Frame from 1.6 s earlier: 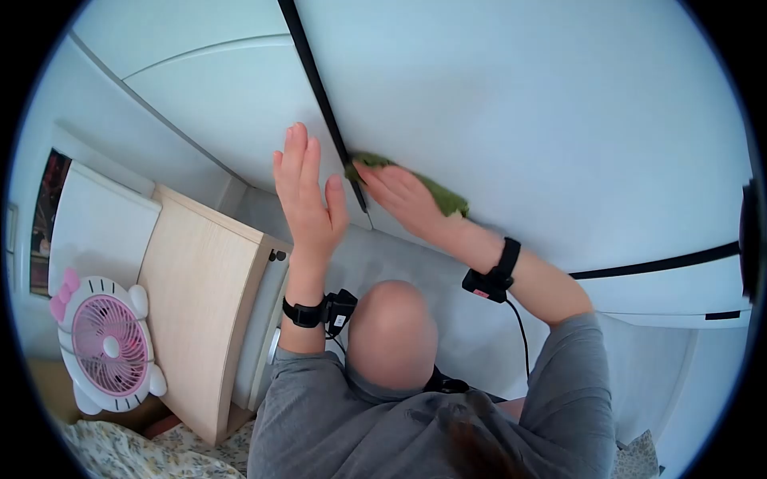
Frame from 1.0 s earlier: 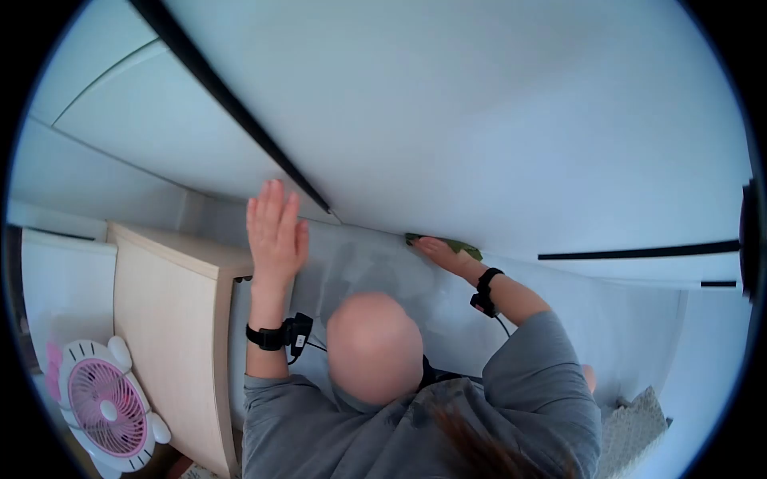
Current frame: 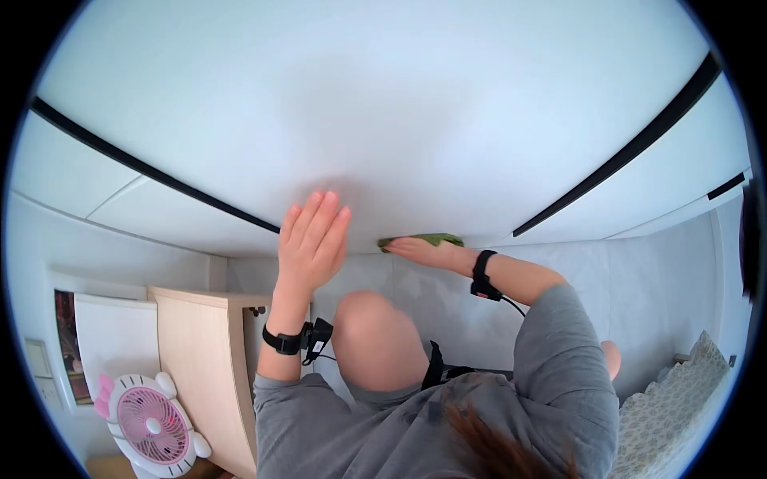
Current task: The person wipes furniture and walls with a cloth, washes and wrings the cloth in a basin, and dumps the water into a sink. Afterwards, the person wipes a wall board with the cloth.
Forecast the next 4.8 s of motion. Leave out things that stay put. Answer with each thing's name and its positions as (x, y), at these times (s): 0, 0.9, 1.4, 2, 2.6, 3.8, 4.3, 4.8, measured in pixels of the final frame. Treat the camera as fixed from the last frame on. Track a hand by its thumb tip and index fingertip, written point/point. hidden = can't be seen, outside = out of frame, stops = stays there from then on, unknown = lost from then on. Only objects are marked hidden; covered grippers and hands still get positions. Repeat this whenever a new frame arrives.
green cloth: (422, 241) (496, 242) (446, 244) (214, 256) (148, 201) (304, 242) (169, 218) (240, 245)
left hand: (341, 225)/(346, 199) (361, 226)/(367, 194) (322, 235)/(321, 206) (219, 262)/(202, 235) (173, 195)/(135, 187) (285, 238)/(293, 231) (191, 199)/(157, 201) (215, 233)/(210, 235)
right hand: (400, 243)/(377, 238) (481, 248)/(463, 239) (457, 236)/(427, 218) (209, 300)/(183, 232) (260, 260)/(239, 240) (324, 259)/(330, 263) (328, 267)/(328, 268) (334, 278)/(328, 276)

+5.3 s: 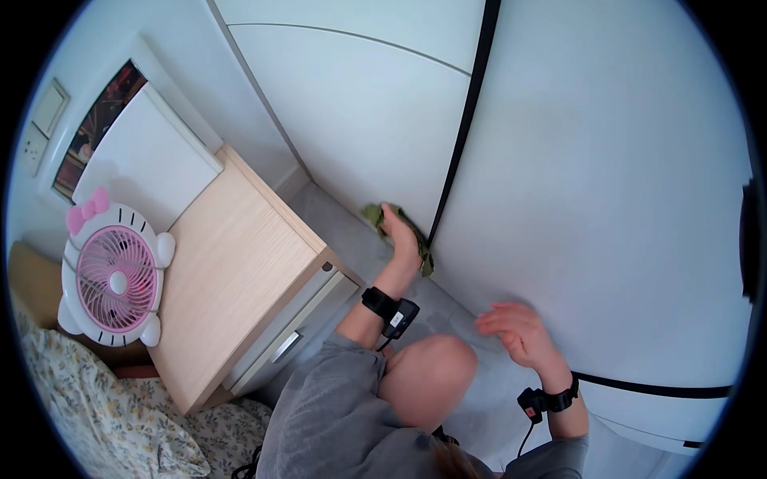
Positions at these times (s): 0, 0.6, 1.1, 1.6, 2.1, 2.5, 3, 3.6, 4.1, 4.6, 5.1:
green cloth: (398, 229) (360, 120) (365, 189) (630, 317) (683, 310) (692, 396) hidden hidden hidden (661, 377) (704, 363)
left hand: (382, 210)/(401, 211) (390, 124)/(349, 91) (312, 184)/(340, 145) (602, 385)/(633, 318) (635, 388)/(651, 359) (663, 408)/(674, 376) unknown
right hand: (501, 331)/(484, 328) (502, 332)/(493, 325) (520, 343)/(512, 330) (572, 332)/(617, 306) (666, 309)/(694, 310) (688, 391)/(698, 403) unknown

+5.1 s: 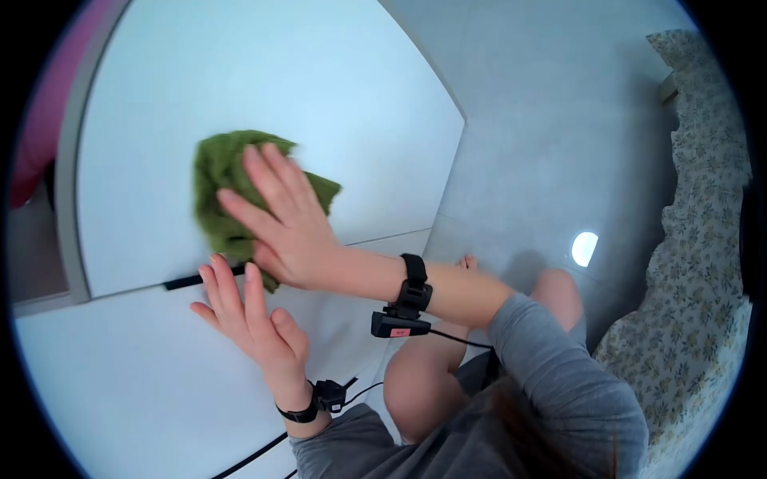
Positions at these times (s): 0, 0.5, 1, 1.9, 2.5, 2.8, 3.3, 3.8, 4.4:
green cloth: (246, 198) (405, 198) (423, 98) (396, 205) (412, 221) (489, 244) hidden hidden hidden
left hand: (271, 304)/(235, 261) (316, 261)/(302, 224) (337, 257)/(317, 221) (383, 241)/(391, 213) (397, 211)/(412, 184) (351, 314)/(339, 218) unknown
right hand: (256, 239)/(225, 192) (399, 190)/(424, 168) (411, 104)/(429, 78) (386, 221)/(396, 190) (421, 201)/(422, 193) (532, 232)/(487, 208) unknown

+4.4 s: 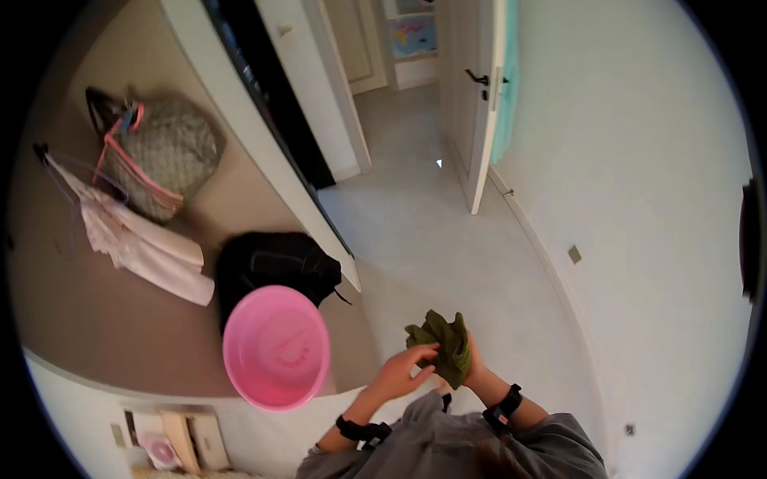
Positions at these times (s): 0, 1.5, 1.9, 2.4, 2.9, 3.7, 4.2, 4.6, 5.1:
green cloth: (441, 345) (348, 348) (324, 376) (319, 290) (333, 392) (316, 247) (321, 295) (352, 378) (369, 322)
left hand: (431, 366)/(433, 352) (394, 392)/(386, 392) (357, 393)/(346, 393) (357, 386)/(350, 392) (360, 386)/(354, 397) (357, 363)/(348, 367) (356, 342)/(344, 351) (363, 360)/(354, 376) (359, 343)/(353, 342)
right hand: (459, 313)/(425, 313) (353, 341)/(347, 345) (333, 372)/(327, 380) (319, 296)/(314, 286) (345, 394)/(340, 401) (315, 254)/(310, 240) (331, 309)/(321, 297) (358, 379)/(355, 385) (363, 324)/(359, 324)

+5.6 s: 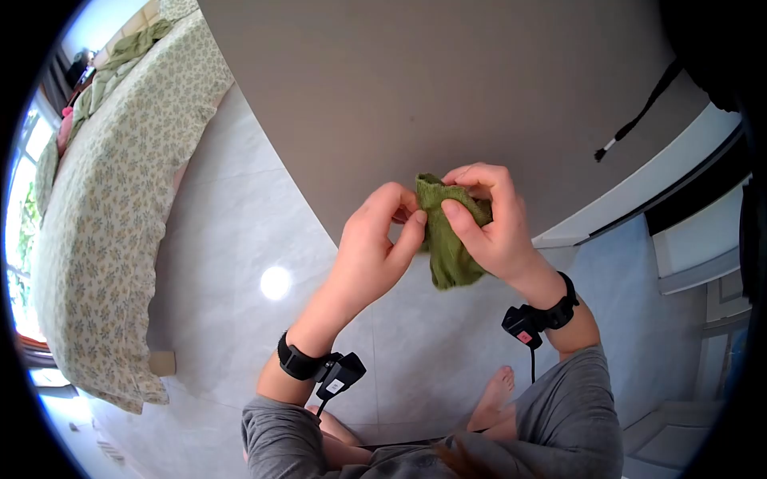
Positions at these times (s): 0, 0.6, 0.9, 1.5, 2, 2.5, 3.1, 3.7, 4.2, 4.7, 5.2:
green cloth: (451, 230) (448, 176) (424, 174) (431, 181) (418, 180) (420, 179) (372, 134) (388, 210) (360, 166) (370, 249) (449, 165)
left hand: (422, 214)/(411, 211) (392, 179)/(385, 171) (383, 187)/(376, 174) (362, 178)/(357, 165) (376, 173)/(370, 156) (375, 175)/(368, 154) (279, 158)/(276, 139) (308, 253)/(305, 239) (309, 243)/(306, 236) (334, 260)/(332, 253) (357, 240)/(357, 234)
right hand: (448, 200)/(463, 178) (457, 169)/(450, 145) (432, 156)/(415, 129) (446, 162)/(426, 132) (439, 160)/(417, 124) (438, 160)/(418, 121) (362, 134)/(342, 108) (375, 235)/(355, 229) (375, 170)/(360, 155) (364, 257)/(350, 247) (442, 191)/(436, 173)

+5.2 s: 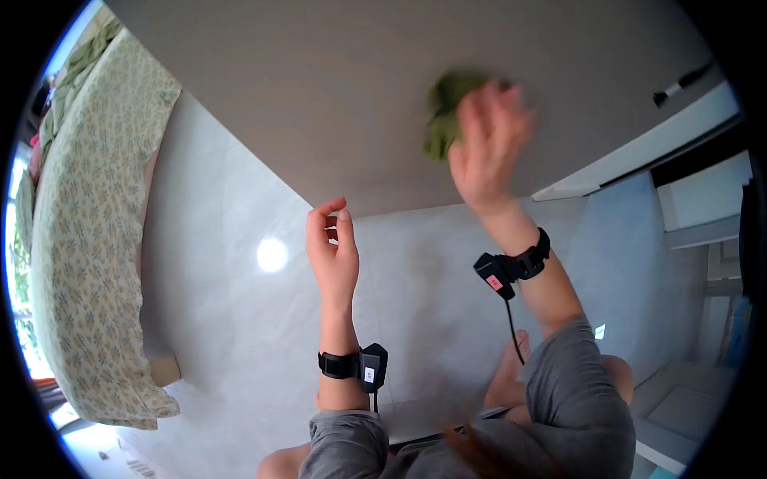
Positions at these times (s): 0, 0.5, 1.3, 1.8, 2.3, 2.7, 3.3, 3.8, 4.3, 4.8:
green cloth: (455, 110) (451, 172) (550, 94) (514, 192) (457, 185) (477, 201) (526, 192) (521, 191) (505, 203) (481, 217)
left hand: (346, 210)/(344, 202) (344, 209)/(345, 198) (388, 209)/(389, 198) (427, 218)/(428, 209) (439, 226)/(440, 216) (407, 227)/(410, 217) (479, 224)/(479, 216) (484, 224)/(485, 216) (478, 229)/(478, 220) (443, 232)/(445, 207)
right hand: (447, 143)/(441, 120) (444, 172)/(484, 158) (544, 122)/(583, 106) (519, 187)/(531, 189) (447, 193)/(467, 180) (484, 200)/(503, 196) (531, 181)/(533, 185) (525, 183)/(528, 185) (520, 188)/(523, 189) (519, 202)/(513, 195)

